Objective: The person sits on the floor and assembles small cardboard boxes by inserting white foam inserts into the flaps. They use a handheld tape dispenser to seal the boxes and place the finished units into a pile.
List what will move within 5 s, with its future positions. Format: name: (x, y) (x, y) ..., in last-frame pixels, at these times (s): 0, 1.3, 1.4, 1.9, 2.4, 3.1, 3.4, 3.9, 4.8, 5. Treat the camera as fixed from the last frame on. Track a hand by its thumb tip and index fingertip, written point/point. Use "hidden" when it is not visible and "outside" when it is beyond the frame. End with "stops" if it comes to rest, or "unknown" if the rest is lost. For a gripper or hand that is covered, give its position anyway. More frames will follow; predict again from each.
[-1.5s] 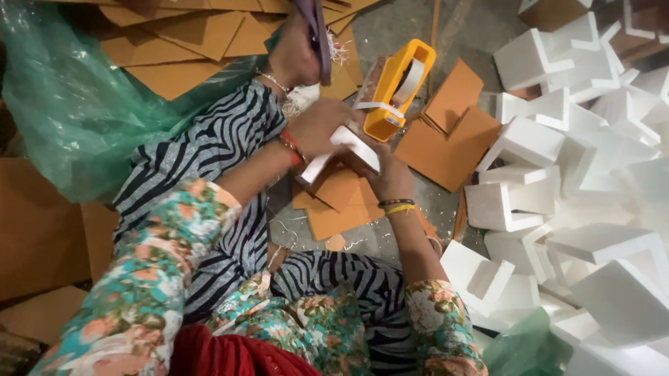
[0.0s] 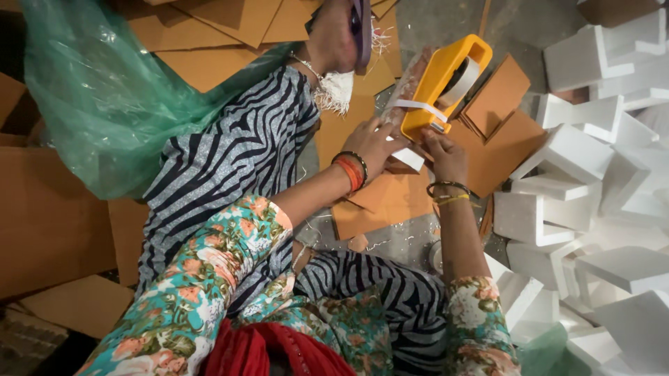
white foam corner wrapped in brown cardboard: (397, 159) (385, 160) (385, 158) (390, 154) (389, 152) (388, 156) (389, 169) (422, 193) (400, 185) (396, 180)
left hand: (393, 156)/(406, 144) (394, 149)/(399, 137) (391, 148)/(395, 138) (394, 142)/(396, 136) (397, 140)/(399, 131) (389, 149)/(400, 134) (392, 162)/(404, 152) (394, 168)/(395, 151) (391, 162)/(392, 146) (399, 153)/(400, 141)
right hand: (431, 134)/(422, 134) (410, 149)/(413, 143) (438, 125)/(429, 126) (427, 142)/(418, 146) (391, 157)/(402, 151) (418, 120)/(417, 127) (411, 152)/(410, 146) (456, 161)/(435, 155) (446, 120)/(440, 122) (421, 159)/(419, 161)

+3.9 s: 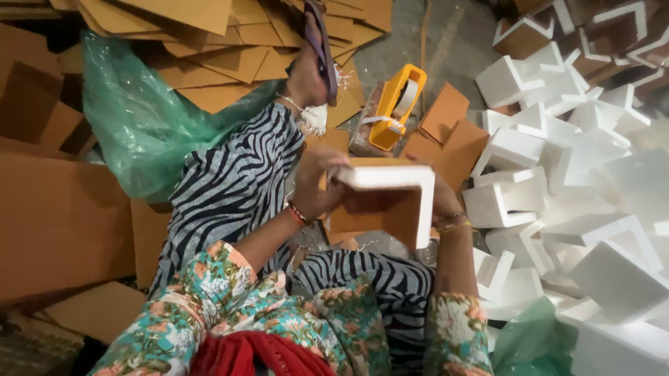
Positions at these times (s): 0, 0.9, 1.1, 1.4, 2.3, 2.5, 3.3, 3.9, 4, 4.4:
white foam corner wrapped in brown cardboard: (383, 198) (367, 193) (362, 188) (364, 189) (365, 180) (349, 179) hidden hidden hidden hidden
white foam corner piece: (504, 201) (504, 201) (504, 201) (504, 201) (504, 201) (504, 201) (504, 201) (504, 201) (527, 182) (542, 172)
left hand: (347, 177)/(345, 160) (356, 171)/(357, 155) (362, 161)/(363, 149) (368, 173)/(362, 152) (358, 198)/(368, 158) (344, 207)/(359, 165) (307, 193)/(312, 184) (307, 215)/(312, 207) (308, 217)/(313, 209) (312, 216)/(315, 208)
right hand: (417, 165)/(399, 161) (404, 126)/(400, 128) (381, 165)/(381, 168) (369, 176)/(387, 158) (397, 161)/(386, 149) (366, 175)/(369, 151) outside (500, 178)/(526, 168) (491, 175)/(519, 163) (518, 164)/(534, 160)

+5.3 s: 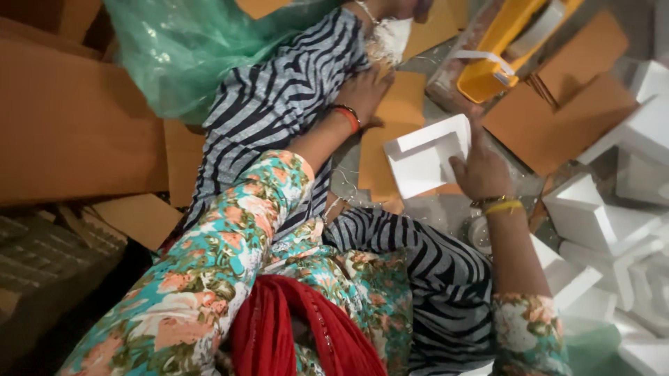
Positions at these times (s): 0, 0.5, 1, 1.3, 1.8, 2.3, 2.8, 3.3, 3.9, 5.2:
white foam corner piece: (429, 157) (398, 151) (429, 140) (440, 138) (427, 151) (392, 173) (399, 167) (459, 147) (458, 159) (462, 112)
L-shaped orange-brown cardboard sheet: (559, 110) (559, 110) (559, 110) (570, 100) (564, 123) (437, 145) (452, 140) (415, 175) (414, 174) (413, 155)
L-shaped tan cardboard sheet: (392, 127) (388, 124) (429, 127) (422, 125) (417, 130) hidden hidden hidden hidden hidden
left hand: (381, 126)/(394, 72) (378, 106)/(382, 81) (411, 152)/(429, 127) (414, 145)/(431, 123) (411, 149)/(430, 129) (406, 143)/(406, 135) (409, 144)/(418, 128) (429, 140)/(433, 122) (414, 155)/(442, 132) (439, 129)/(448, 113)
right hand: (450, 164)/(477, 113) (430, 173)/(447, 133) (445, 163)/(461, 124) (510, 139)/(544, 105) (555, 157)/(628, 140) (460, 185)/(501, 146) (434, 195)/(430, 157) (387, 200)/(393, 167) (495, 159)/(501, 158) (517, 92)/(510, 95)

